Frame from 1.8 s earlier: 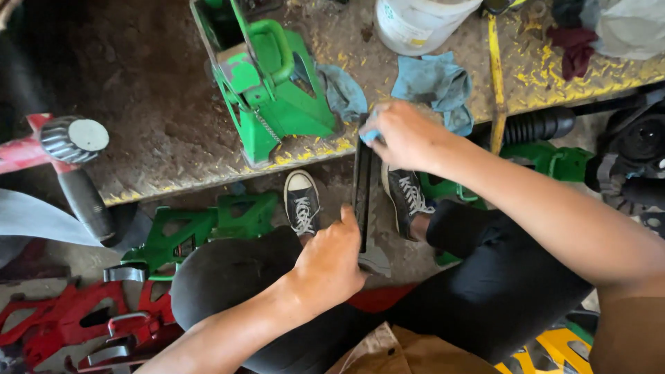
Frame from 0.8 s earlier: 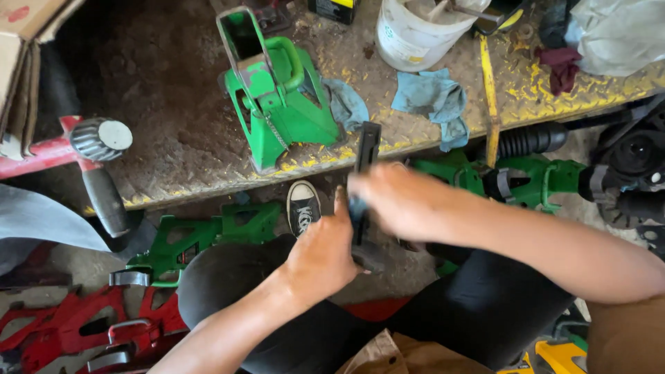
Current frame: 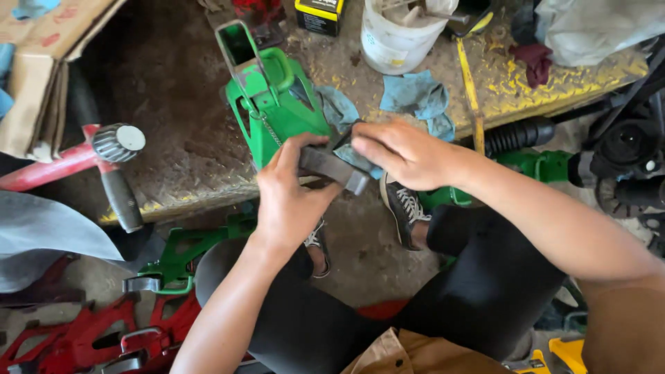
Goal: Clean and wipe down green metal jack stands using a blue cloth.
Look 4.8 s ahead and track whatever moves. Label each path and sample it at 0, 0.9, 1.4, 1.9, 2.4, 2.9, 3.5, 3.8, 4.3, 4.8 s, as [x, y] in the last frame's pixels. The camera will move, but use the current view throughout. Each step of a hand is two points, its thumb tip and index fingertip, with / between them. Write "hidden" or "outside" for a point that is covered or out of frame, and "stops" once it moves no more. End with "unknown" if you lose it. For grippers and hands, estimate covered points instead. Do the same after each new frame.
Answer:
black toothed ratchet bar: [335, 164] [333, 127] [359, 189] [335, 224] [317, 218] [332, 225] [328, 219] [313, 214] [304, 201] [299, 208]
small blue wiping cloth: [359, 159] [342, 159] [331, 159] [319, 212] [314, 269] [316, 151] [323, 157] [324, 293] [303, 129] [301, 234]
left hand: [338, 180]/[319, 140] [378, 140]/[304, 95] [244, 116]/[305, 80] [228, 88]/[316, 95] [223, 83]/[325, 110] [266, 88]/[342, 119] [280, 88]/[346, 125] [233, 82]/[330, 112] [244, 64]/[313, 100] [236, 68]/[332, 111]
right hand: [354, 147]/[357, 147] [342, 109]/[340, 118] [334, 175]/[350, 155] [323, 215]/[340, 203] [329, 283]/[337, 266] [317, 149]/[331, 140] [323, 149]/[339, 142] [333, 297]/[348, 277] [304, 137]/[303, 120] [316, 238]/[310, 235]

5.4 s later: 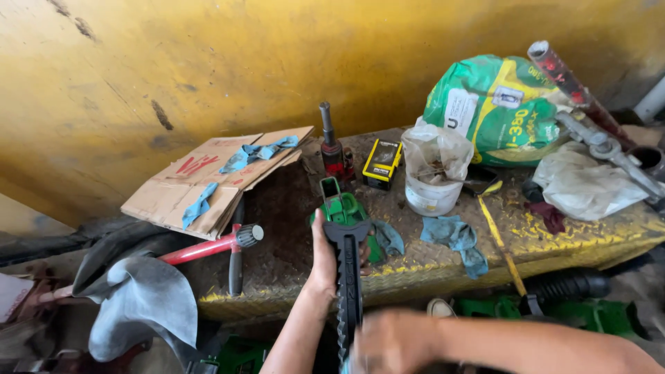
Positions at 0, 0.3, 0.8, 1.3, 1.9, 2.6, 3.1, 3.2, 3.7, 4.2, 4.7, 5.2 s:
black toothed ratchet bar: [349, 296] [351, 281] [355, 263] [363, 269] [358, 244] [364, 232] [394, 239] [401, 244] [418, 243] [419, 242] [416, 246] [414, 248]
small blue wiping cloth: [348, 365] [367, 244] [373, 217] [359, 238] [379, 254] [404, 285] [440, 242] [438, 246] hidden hidden hidden hidden
left hand: [315, 211]/[369, 235] [335, 217]/[374, 245] [327, 216]/[365, 237] [331, 222]/[360, 226] [393, 316]/[373, 240] [400, 299]/[376, 239] [412, 217]/[375, 208] [414, 208]/[374, 207] [417, 200]/[373, 205] [402, 219]/[381, 225] [411, 222]/[395, 226] [432, 256]/[414, 247]
right hand: [370, 360]/[360, 354] [367, 251]/[369, 243] [369, 223]/[373, 221] [357, 243]/[355, 232] [390, 262]/[389, 240] [413, 285]/[402, 271] [433, 248]/[431, 243] [429, 258]/[431, 250] [405, 274]/[426, 269] [415, 268]/[439, 270] [421, 262]/[442, 269] [433, 253]/[458, 257]

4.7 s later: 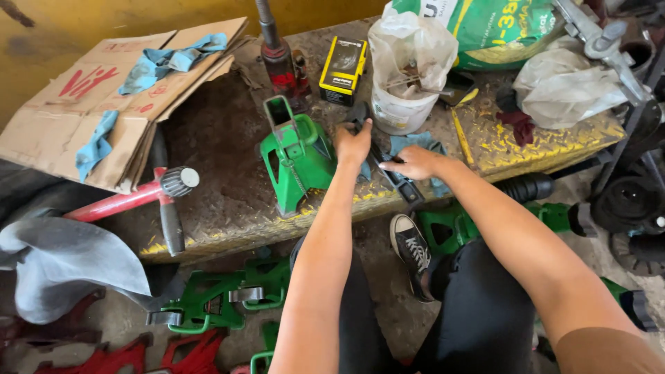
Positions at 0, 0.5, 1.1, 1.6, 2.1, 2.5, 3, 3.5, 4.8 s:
black toothed ratchet bar: [382, 158] [380, 163] [372, 181] [358, 213] stops
green jack stand base: [296, 154] [296, 154] [296, 154] [292, 158] [298, 162] [292, 163] [289, 170] [296, 167] [316, 172]
small blue wiping cloth: hidden hidden hidden [323, 137] [354, 131] [354, 139] [338, 151] [320, 240] [323, 197]
left hand: [370, 122]/[352, 127] [396, 162]/[375, 152] [285, 142]/[241, 129] [314, 143]/[273, 127] [288, 148]/[276, 133] [253, 140]/[267, 132] [245, 146]/[263, 140] [251, 146]/[271, 140] [308, 152]/[305, 143]
right hand: [382, 167]/[403, 171] [394, 155]/[419, 156] [338, 128]/[354, 134] [316, 140]/[309, 123] [352, 142]/[346, 125] [369, 152]/[356, 135] [356, 167]/[341, 163] [335, 252]/[326, 240] [334, 212]/[327, 200]

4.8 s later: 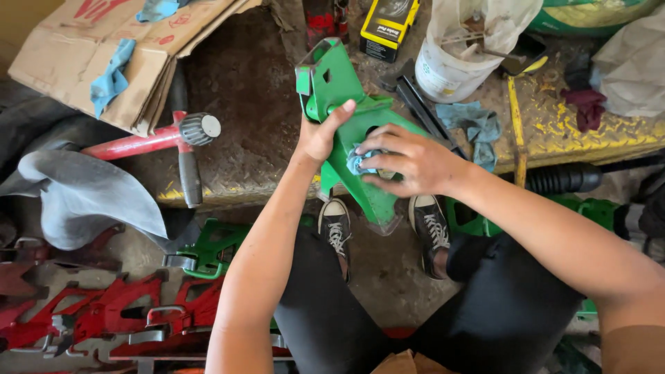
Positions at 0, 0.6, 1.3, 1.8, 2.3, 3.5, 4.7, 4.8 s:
green jack stand base: [353, 130] [370, 136] [357, 122] [362, 118] [367, 115] [370, 122] [342, 118] [340, 116]
small blue wiping cloth: [362, 161] [389, 78] [379, 95] [384, 85] [418, 90] [392, 91] [360, 151] [373, 144]
left hand: [349, 105]/[345, 94] [387, 113]/[378, 97] [353, 84]/[331, 75] [355, 76]/[326, 65] [355, 74]/[330, 67] [370, 88]/[347, 73] [319, 86]/[308, 82] [320, 84]/[307, 83]
right hand: [371, 180]/[366, 166] [392, 96]/[395, 81] [369, 113]/[372, 102] [378, 101]/[379, 86] [414, 102]/[414, 87] [390, 98]/[391, 85] [370, 164]/[363, 154] [377, 152]/[377, 141]

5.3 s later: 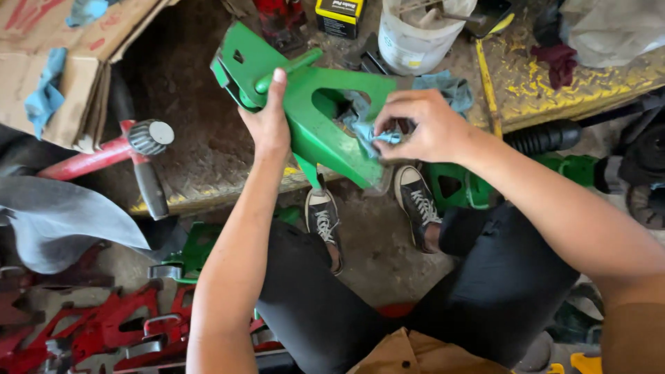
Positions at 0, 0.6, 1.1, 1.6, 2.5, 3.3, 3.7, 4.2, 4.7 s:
green jack stand base: [309, 106] [315, 108] [327, 122] [337, 137] [330, 127] [313, 123] [312, 125] [331, 136] [337, 130]
small blue wiping cloth: [374, 135] [376, 98] [357, 84] [345, 105] [344, 95] [326, 91] [313, 84] [320, 71] [343, 89]
left hand: [279, 75]/[270, 72] [280, 76]/[263, 69] [316, 91]/[300, 80] [350, 120]/[332, 89] [320, 103]/[310, 86] [296, 93]/[273, 70] [292, 92]/[270, 70] [321, 108]/[305, 80] [311, 101]/[298, 83]
right hand: [377, 166]/[377, 151] [381, 125]/[379, 111] [360, 95]/[364, 83] [350, 110]/[342, 99] [369, 111]/[344, 101] [346, 105]/[327, 83] [340, 96]/[318, 67] [327, 77]/[335, 60] [345, 99]/[349, 85]

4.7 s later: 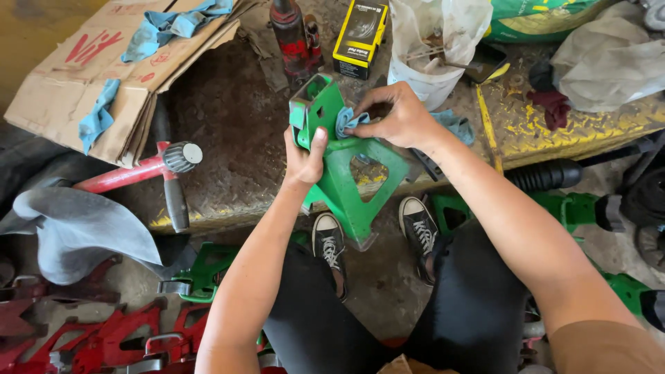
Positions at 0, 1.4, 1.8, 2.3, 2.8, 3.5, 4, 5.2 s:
green jack stand base: [345, 158] [356, 165] [357, 170] [363, 164] [345, 139] [325, 143] [325, 135] [316, 129]
small blue wiping cloth: [350, 122] [367, 84] [352, 105] [363, 107] [363, 109] [326, 127] [330, 130] [361, 175]
left hand: [322, 132]/[311, 117] [359, 140]/[351, 117] [376, 138]/[361, 116] [371, 121]/[345, 95] [320, 99]/[319, 97] [307, 101]/[282, 93] [293, 98]/[278, 94] [277, 95]/[268, 91]
right hand: [352, 130]/[356, 118] [372, 107]/[370, 90] [373, 112]/[362, 99] [370, 132]/[357, 121] [355, 111]/[357, 101] [335, 135]/[333, 124] [345, 142]/[334, 132] [371, 183]/[367, 167]

